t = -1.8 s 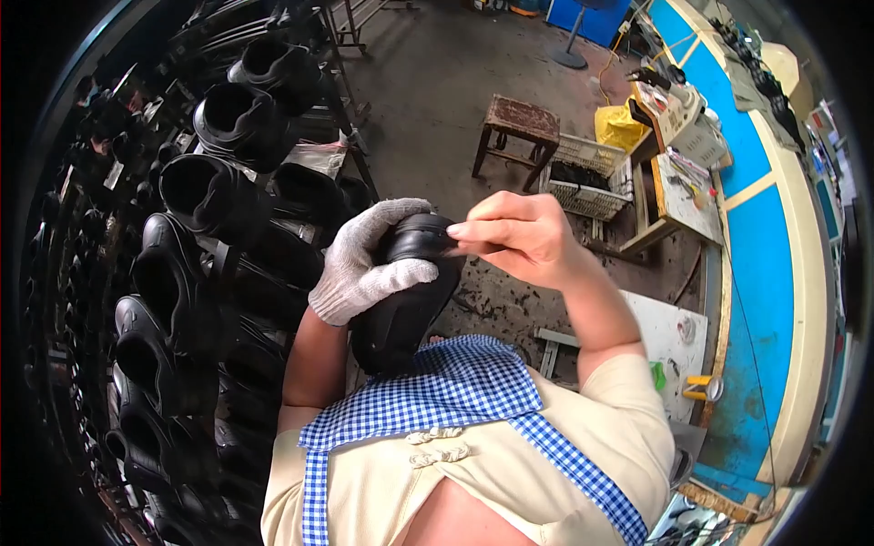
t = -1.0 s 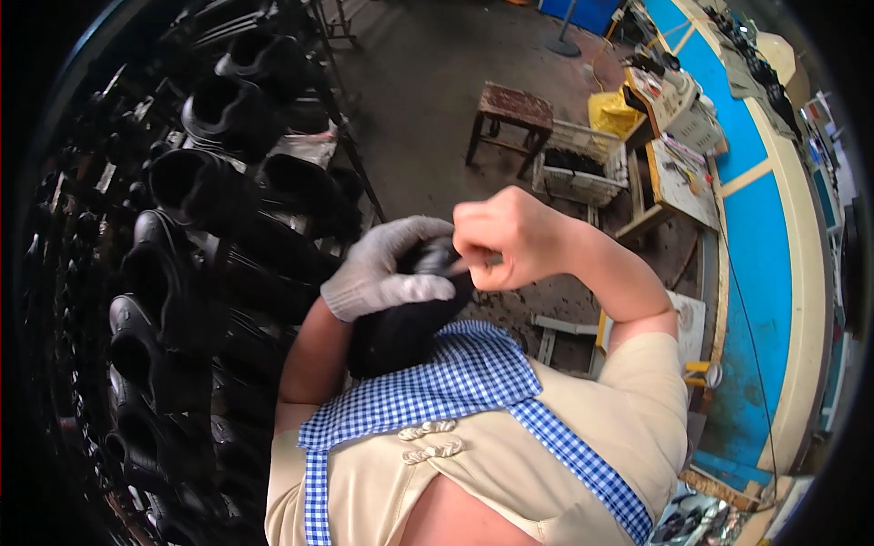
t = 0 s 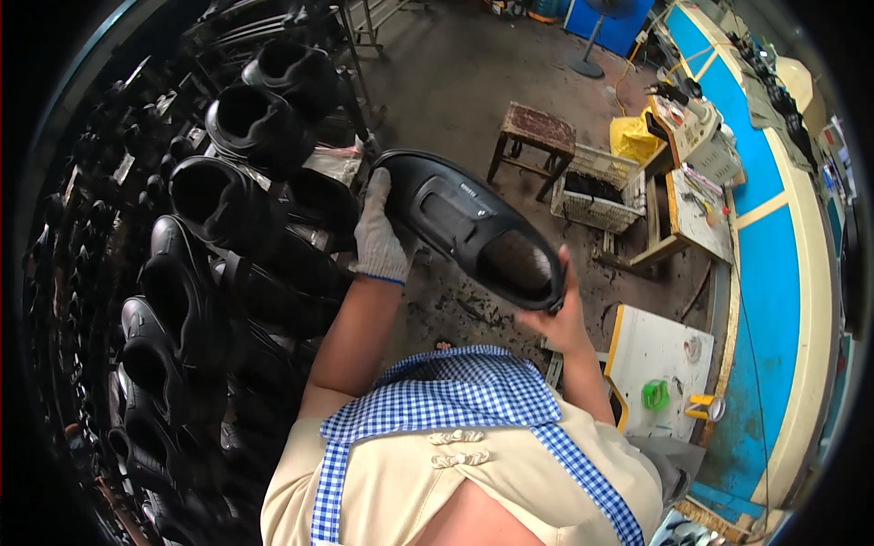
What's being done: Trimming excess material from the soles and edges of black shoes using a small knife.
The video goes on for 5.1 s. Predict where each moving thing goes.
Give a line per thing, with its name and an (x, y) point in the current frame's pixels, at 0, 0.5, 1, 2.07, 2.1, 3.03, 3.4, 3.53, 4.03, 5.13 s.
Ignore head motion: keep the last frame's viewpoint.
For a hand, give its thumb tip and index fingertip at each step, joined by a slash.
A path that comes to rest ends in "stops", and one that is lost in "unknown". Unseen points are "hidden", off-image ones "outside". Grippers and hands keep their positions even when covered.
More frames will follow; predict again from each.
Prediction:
small metal knife: (552, 276) (574, 282) (594, 208) (407, 156) (406, 163) (478, 275) (463, 291) (472, 273) (493, 226) (474, 244)
black shoe: (468, 228) (492, 217) (510, 227) (342, 162) stops
black shoe: (321, 199) (321, 199) (321, 199) (323, 208) (322, 209) (415, 237) (420, 245) (419, 246) (446, 238) (405, 241)
left hand: (380, 174)/(394, 163) (377, 181)/(403, 180) (435, 276)/(460, 259) (359, 225)/(341, 224) (359, 225)/(343, 224) (436, 254)/(448, 225) (443, 258)/(460, 237) (443, 262)/(456, 244) (411, 229)/(447, 209) (453, 246)/(449, 217)
right hand: (516, 315)/(555, 246) (581, 243)/(549, 250) (550, 225)/(556, 194) (384, 151)/(382, 163) (386, 162)/(384, 170) (472, 264)/(457, 230) (469, 268)/(467, 251) (461, 265)/(467, 254) (476, 221)/(483, 217) (483, 282)/(477, 247)

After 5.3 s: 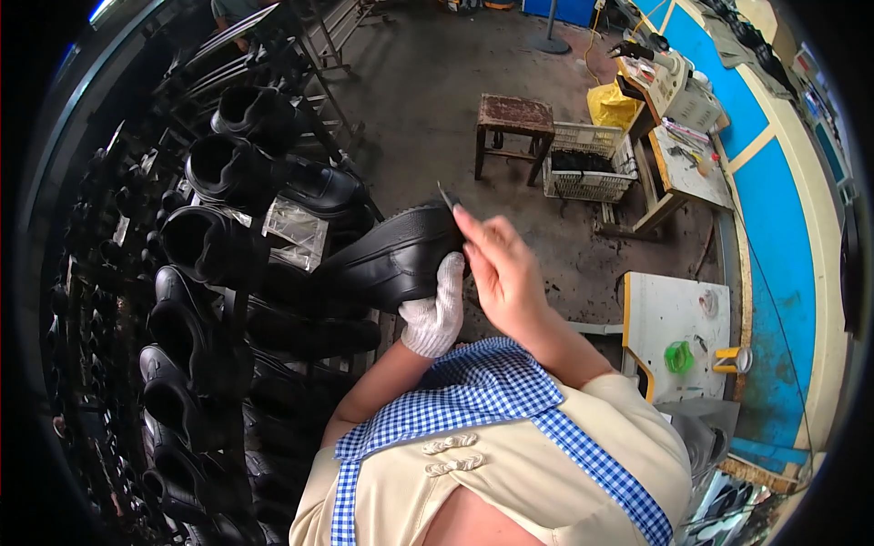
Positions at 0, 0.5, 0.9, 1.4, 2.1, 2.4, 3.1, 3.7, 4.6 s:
small metal knife: (449, 203) (470, 224) (541, 230) (534, 229) (523, 227) (459, 296) (484, 277) (514, 263) (392, 259)
black shoe: (392, 255) (412, 242) (433, 221) (455, 213) (424, 282) (422, 309) (433, 323) (414, 246) (321, 246)
left hand: (447, 253)/(429, 221) (449, 251)/(443, 222) (422, 221)/(436, 197) (504, 330)/(500, 302) (428, 255)/(408, 202) (452, 290)/(447, 232) (466, 312)/(468, 253) (320, 216)/(331, 205) (315, 279)/(306, 277)
right hand: (466, 254)/(455, 217) (473, 228)/(478, 215) (515, 243)/(510, 234) (519, 270)/(483, 253) (491, 236)/(487, 220) (491, 264)/(474, 251) (502, 274)/(501, 268) (489, 301)/(492, 236) (380, 301)/(369, 241)

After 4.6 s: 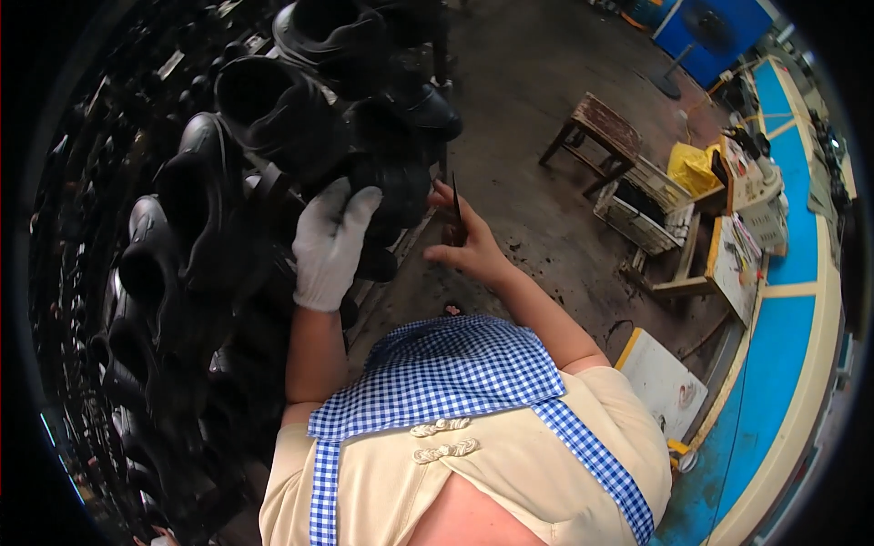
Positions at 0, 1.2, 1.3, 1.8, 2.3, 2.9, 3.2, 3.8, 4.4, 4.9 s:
small metal knife: (456, 212) (614, 263) (606, 282) (571, 307) (565, 295) (620, 262) (612, 264) (586, 270) (520, 322) (534, 265)
black shoe: (389, 164) (388, 144) stops
black shoe: hidden (529, 239) (537, 233) (542, 229) (535, 234) (539, 235) (556, 220) (482, 283) (479, 312) (444, 244)
left hand: (376, 200)/(361, 191) (504, 232)/(531, 213) (519, 240)/(540, 217) (548, 273)/(555, 239) (543, 275)/(547, 252) (554, 291)/(565, 269) (546, 349)/(562, 319) (520, 277)/(528, 196) (524, 320)/(540, 251) (428, 201)/(424, 151)
right hand: (425, 249)/(439, 181) (581, 241)/(588, 226) (582, 253)/(592, 241) (583, 280)/(593, 265) (590, 281)/(599, 278) (601, 283)/(583, 261) (596, 300)/(550, 266) (559, 261)/(561, 242) (564, 297)/(572, 291) (514, 281)/(503, 273)

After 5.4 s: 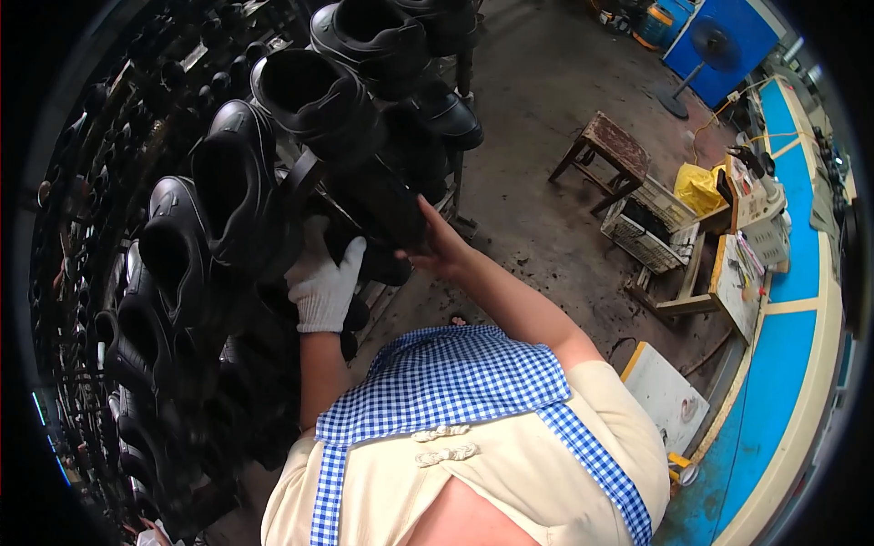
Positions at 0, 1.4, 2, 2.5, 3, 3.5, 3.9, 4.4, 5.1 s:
small metal knife: hidden (531, 284) (555, 290) (553, 275) (539, 320) (631, 276) (550, 277) (643, 251) hidden
black shoe: hidden (503, 242) (536, 243) (523, 234) (546, 236) (558, 226) (536, 218) (558, 235) (553, 234)
left hand: (355, 239)/(318, 225) (513, 248)/(515, 236) (539, 254)/(553, 231) (547, 273)/(553, 248) (542, 239)/(556, 228) (566, 257)/(580, 226) (561, 256)/(562, 229) (556, 241)/(570, 222) (542, 200)/(507, 132)
right hand: (422, 201)/(392, 219) (556, 259)/(560, 252) (583, 275)/(585, 263) (581, 274)/(591, 268) (570, 311)/(579, 307) (595, 261)/(616, 241) (596, 263)/(597, 250) (630, 239)/(635, 239) (597, 293)/(542, 264)

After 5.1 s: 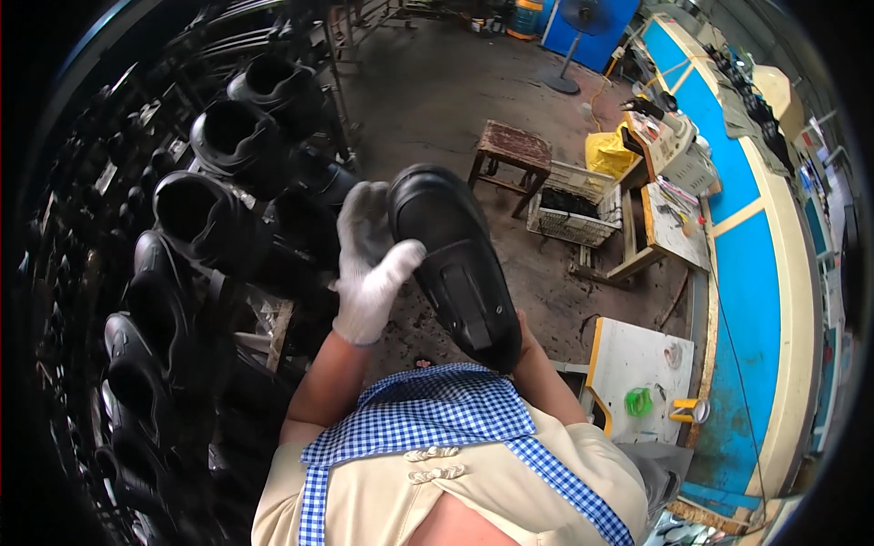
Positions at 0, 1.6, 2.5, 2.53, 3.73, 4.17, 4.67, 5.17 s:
small metal knife: hidden (478, 291) (347, 315) (343, 316) hidden hidden (453, 321) (443, 357)
black shoe: (455, 266) (394, 319) (270, 333) stops
black shoe: hidden hidden (277, 398) (279, 396) (410, 249) (414, 279) (393, 346) (399, 367)
left hand: (420, 247)/(375, 193) (388, 292)/(368, 243) (296, 408)/(276, 408) (294, 409)/(276, 408) (483, 349)/(470, 333) (368, 239)/(339, 205) (432, 332)/(411, 262) (451, 352)/(436, 287)
right hand: (521, 302)/(462, 292) (463, 326)/(455, 306) (325, 329)/(319, 340) (333, 336)/(326, 339) (495, 284)/(456, 277) (490, 296)/(441, 290) (449, 290)/(432, 280) (466, 311)/(471, 310)

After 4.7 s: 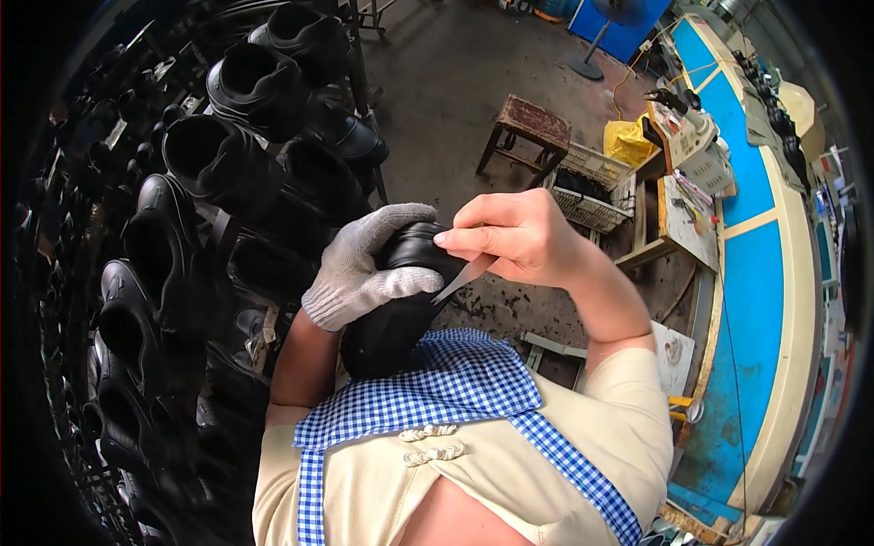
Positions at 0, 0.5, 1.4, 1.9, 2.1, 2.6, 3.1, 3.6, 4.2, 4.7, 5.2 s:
small metal knife: (464, 277) (449, 317) (432, 246) (391, 281) (375, 296) (329, 338) (342, 261) (397, 296) (411, 275) (417, 241) (451, 256)
black shoe: (399, 300) (403, 323) (338, 342) (274, 356) (278, 337) (270, 350) hidden hidden hidden hidden hidden
black shoe: hidden hidden hidden (250, 399) (250, 399) (279, 411) (333, 327) (377, 272) (394, 252) (390, 241) (430, 257)
left hand: (442, 287)/(424, 215) (459, 312)/(448, 245) (284, 408)/(259, 381) (298, 378)/(297, 362) (310, 380)/(303, 366) (276, 433)/(261, 416) (287, 337)/(307, 308) (385, 283)/(382, 272) (413, 261)/(392, 260) (421, 249)/(398, 252) (434, 249)/(446, 225)
right hand: (462, 246)/(446, 232) (478, 271)/(484, 269) (431, 271)/(409, 249) (306, 364)/(274, 329) (316, 346)/(289, 314) (341, 381)/(298, 351) (366, 337)/(322, 270) (425, 266)/(405, 259) (441, 249)/(432, 241) (428, 238)/(434, 224) (475, 247)/(472, 236)

